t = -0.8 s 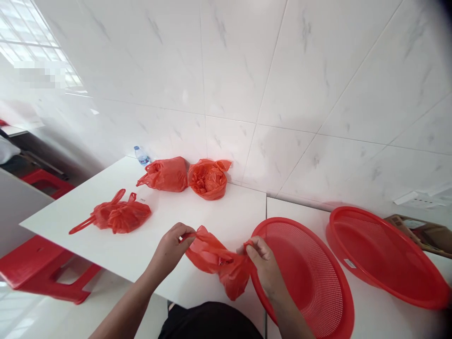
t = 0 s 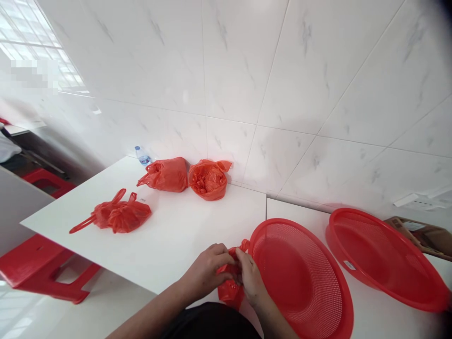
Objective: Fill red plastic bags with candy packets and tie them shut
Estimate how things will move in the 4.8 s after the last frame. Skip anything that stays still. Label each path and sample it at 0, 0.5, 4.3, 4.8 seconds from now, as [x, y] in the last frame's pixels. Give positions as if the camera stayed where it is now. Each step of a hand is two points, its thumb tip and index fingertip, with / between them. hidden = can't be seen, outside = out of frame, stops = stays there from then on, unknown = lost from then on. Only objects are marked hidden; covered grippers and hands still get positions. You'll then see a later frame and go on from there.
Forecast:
red plastic bag with candy: [231, 281] [235, 281] [132, 215] [132, 215]
red bag stuffed with bags: [208, 180] [208, 180] [215, 245] [217, 247]
red plastic colander: [302, 278] [302, 278] [294, 241] [287, 218]
left hand: [228, 273]/[234, 271] [222, 252]/[220, 256] [193, 247]/[200, 234] [200, 247]/[199, 232]
right hand: [236, 247]/[230, 261] [232, 261]/[225, 247] [273, 257]/[267, 260] [245, 253]/[253, 245]

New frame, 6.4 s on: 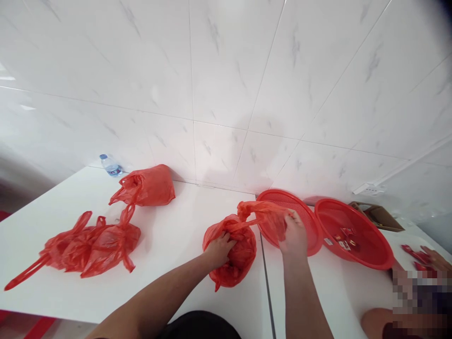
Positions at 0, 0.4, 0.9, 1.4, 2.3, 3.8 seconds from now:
red bag stuffed with bags: [230, 250] [229, 244] [219, 220] [201, 193] [198, 196] [198, 196]
red plastic bag: [272, 219] [314, 230] hidden hidden [244, 269] [243, 209]
left hand: [226, 259]/[238, 242] [226, 253]/[234, 239] [219, 226]/[221, 216] [219, 201]/[217, 188] [209, 260]/[211, 259] [195, 243]/[200, 247]
right hand: [283, 213]/[282, 213] [338, 239]/[345, 237] unknown

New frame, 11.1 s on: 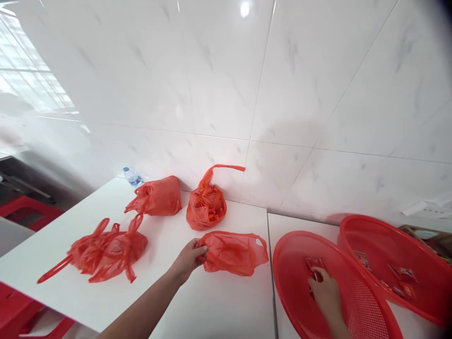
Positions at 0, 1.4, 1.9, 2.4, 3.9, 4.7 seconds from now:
red plastic bag: [232, 253] [232, 253] [229, 255] [222, 254] [203, 301] [214, 286]
handful of candy packets: [315, 271] [221, 247] [221, 247] [216, 248] hidden hidden
red candy packet: hidden [304, 269] [241, 250] [232, 255] hidden hidden
left hand: [210, 246]/[205, 246] [209, 249]/[208, 238] [208, 247]/[208, 235] [196, 240]/[198, 225] [208, 271]/[208, 274] [193, 273]/[193, 274]
right hand: [307, 273]/[307, 265] [303, 266]/[304, 267] [253, 249]/[260, 235] [258, 260]/[261, 267] [216, 271]/[209, 282] [243, 268]/[240, 262]

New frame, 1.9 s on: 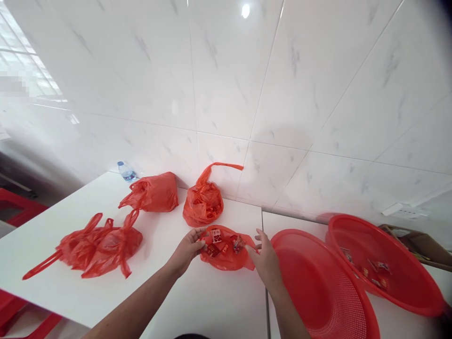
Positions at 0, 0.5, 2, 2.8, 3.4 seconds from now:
red plastic bag: [227, 250] [221, 248] [202, 292] [210, 279] [205, 278]
red candy packet: [238, 245] [230, 250] hidden hidden hidden
left hand: [207, 241]/[207, 230] [197, 234]/[198, 221] [207, 264]/[207, 267] [191, 267]/[192, 268] [186, 292]/[190, 259]
right hand: [250, 244]/[256, 231] [255, 254]/[256, 261] [216, 264]/[209, 275] [240, 262]/[236, 256] [219, 285]/[224, 273]

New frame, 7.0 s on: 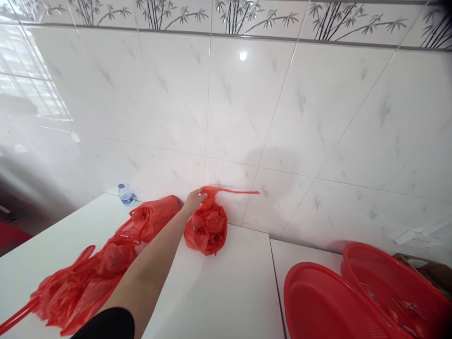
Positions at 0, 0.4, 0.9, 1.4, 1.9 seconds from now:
empty red plastic bag: [209, 196] [214, 190] [229, 255] [243, 308] [221, 329]
left hand: [208, 193]/[208, 191] [209, 185]/[210, 181] [209, 248]/[208, 233] [196, 307]/[196, 291] [223, 319]/[222, 313]

